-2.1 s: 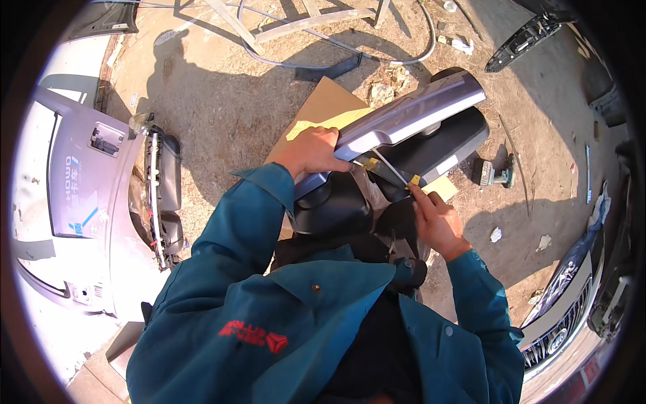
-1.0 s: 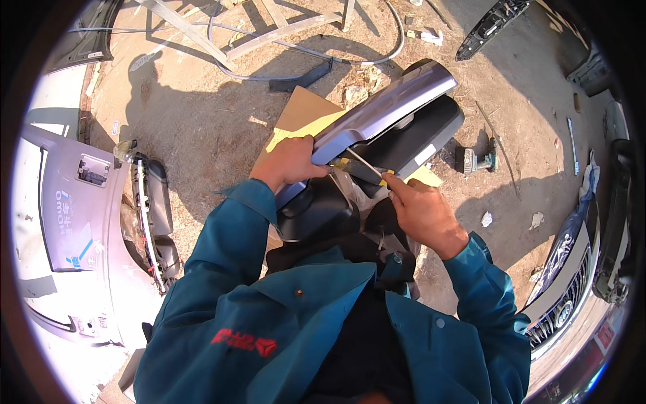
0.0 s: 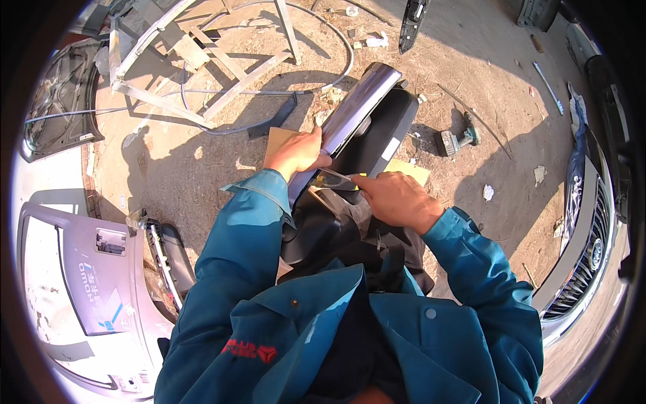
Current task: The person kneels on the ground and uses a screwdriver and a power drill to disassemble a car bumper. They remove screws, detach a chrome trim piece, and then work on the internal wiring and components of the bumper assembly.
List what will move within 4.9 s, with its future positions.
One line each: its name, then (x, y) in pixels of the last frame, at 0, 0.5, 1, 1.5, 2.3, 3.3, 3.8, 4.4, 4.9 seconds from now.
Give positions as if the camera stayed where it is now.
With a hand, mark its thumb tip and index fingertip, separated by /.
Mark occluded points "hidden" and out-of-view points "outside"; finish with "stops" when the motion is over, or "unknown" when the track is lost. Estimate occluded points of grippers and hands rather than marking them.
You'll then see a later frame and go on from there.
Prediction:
long screwdriver with dark handle: (349, 179) (349, 184) (401, 157) (393, 139) (408, 127) (401, 124) (420, 135) (430, 106) (427, 118)
left hand: (325, 162)/(316, 135) (327, 160)/(317, 121) (325, 157)/(318, 119) (327, 158)/(318, 118) (335, 164)/(325, 128) (359, 129)/(343, 117) stops
right hand: (371, 194)/(359, 180) (371, 203)/(356, 183) (412, 175)/(406, 160) (401, 159)/(399, 142) (427, 137)/(415, 128) (421, 142)/(407, 128) (437, 149)/(428, 139) (444, 116)/(435, 108) (436, 134)/(432, 121)

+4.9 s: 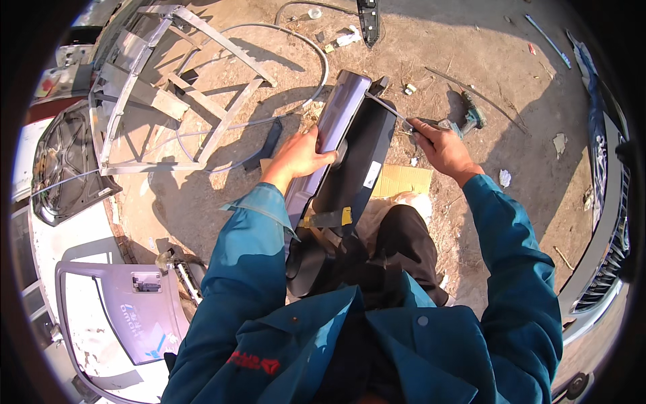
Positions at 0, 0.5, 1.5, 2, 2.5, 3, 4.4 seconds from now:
truck mirror assembly with purple-silver cover: (315, 174) (310, 182) (307, 178) (305, 178) (305, 179) (304, 185) (317, 184)
long screwdriver with dark handle: (405, 119) (391, 138) (382, 159) (377, 162) (369, 159) (359, 148) (368, 146)
right hand: (419, 136)/(411, 121) (406, 152)/(400, 142) (399, 173)/(391, 158) (395, 181)/(388, 166) (382, 181)/(375, 161) (381, 168)/(368, 149) (386, 161)/(377, 148)

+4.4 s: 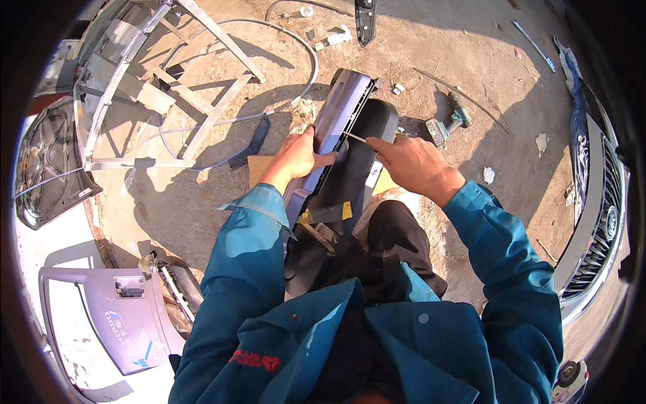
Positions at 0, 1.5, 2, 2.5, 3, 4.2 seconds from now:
truck mirror assembly with purple-silver cover: (310, 180) (309, 153) (309, 154) (304, 160) (304, 164) (338, 180)
long screwdriver with dark handle: (365, 141) (352, 141) (356, 138) (398, 91) hidden (396, 95)
left hand: (330, 157)/(310, 139) (351, 97)/(335, 82) (336, 94)/(332, 92) (331, 91)/(331, 90) (337, 96)/(329, 91) (376, 119)/(348, 111)
right hand: (383, 156)/(374, 144) (367, 160)/(359, 146) (373, 156)/(364, 149) (421, 110)/(410, 107) (378, 87)/(375, 88) (406, 102)/(397, 93)

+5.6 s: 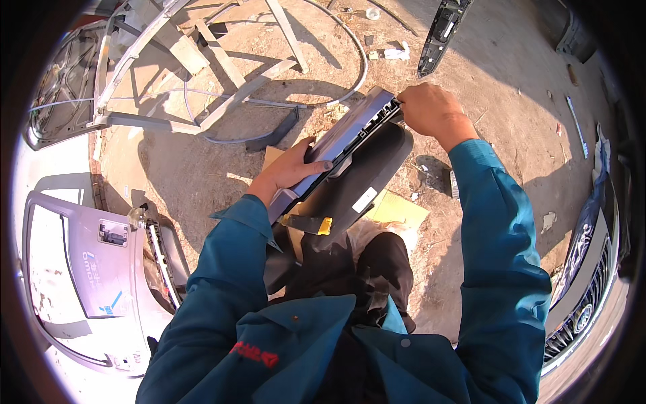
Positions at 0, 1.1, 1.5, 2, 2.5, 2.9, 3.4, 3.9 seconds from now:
truck mirror assembly with purple-silver cover: (303, 187) (273, 208) (265, 220) (271, 230) (278, 239) stops
long screwdriver with dark handle: (398, 101) (415, 82) (419, 77) hidden hidden hidden hidden hidden
left hand: (329, 166)/(312, 140) (246, 255)/(228, 240) (251, 251)/(235, 240) (271, 259)/(252, 241) (281, 269)/(256, 243) (279, 270)/(253, 246) stops
right hand: (412, 106)/(408, 104) (420, 80)/(419, 78) (423, 74)/(423, 74) (463, 82)/(461, 76) (475, 103)/(471, 91) (477, 108)/(471, 97) (478, 134)/(473, 116) (486, 146)/(480, 127)

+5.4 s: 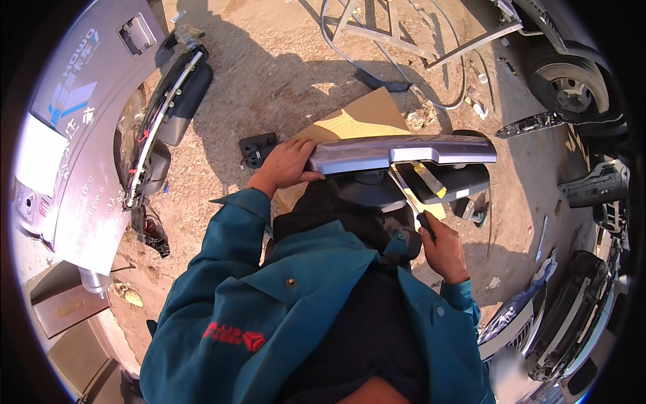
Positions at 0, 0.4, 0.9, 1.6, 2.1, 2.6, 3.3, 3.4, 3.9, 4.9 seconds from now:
long screwdriver with dark handle: (414, 207) (398, 212) (381, 205) (378, 188) (381, 183) (380, 174) (371, 166) (368, 165) (368, 192) (456, 214)
left hand: (322, 179)/(313, 142) (322, 178)/(311, 145) (325, 180)/(313, 146) (326, 183)/(316, 146) (326, 176)/(317, 147) (326, 167)/(316, 144) (325, 163)/(316, 140) (326, 164)/(315, 141) (330, 185)/(316, 152) (324, 192)/(316, 148)
right hand: (423, 230)/(426, 212) (406, 242)/(412, 219) (383, 226)/(390, 204) (383, 204)/(387, 190) (385, 197)/(392, 191) (385, 187)/(391, 183) (370, 179)/(378, 177) (367, 179)/(377, 177) (366, 202)/(373, 190) (435, 229)/(433, 235)

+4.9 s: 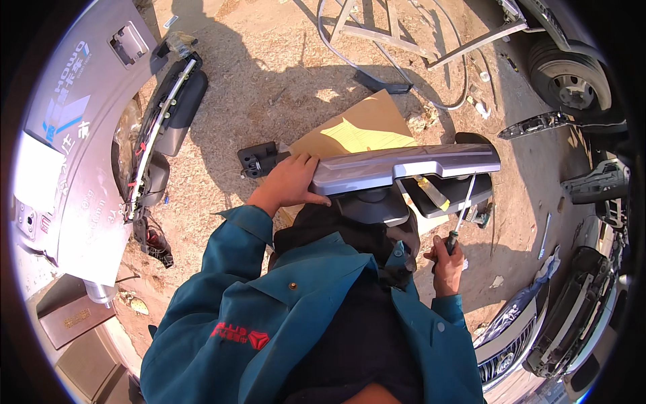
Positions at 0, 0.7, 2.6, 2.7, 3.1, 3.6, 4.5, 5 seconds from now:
truck mirror assembly with purple-silver cover: (392, 170) (387, 174) (341, 225) (339, 226) (276, 238) (232, 244) (241, 236) (242, 236)
long screwdriver with dark handle: (459, 222) (468, 223) (400, 182) (403, 186) (425, 215) (317, 250) (332, 238) (341, 234)
left hand: (326, 202)/(316, 157) (274, 147)/(257, 152) (237, 309)/(158, 223) (235, 310)/(161, 225) (213, 300)/(181, 235) (196, 284)/(171, 227) (193, 303)/(185, 241) (204, 294)/(190, 245)
right hand: (438, 238)/(436, 243) (463, 216)/(457, 217) (386, 187)/(382, 185) (391, 192)/(388, 190) (431, 243)/(435, 223) (360, 266)/(339, 238) (368, 255)/(350, 231) (374, 244)/(357, 224)

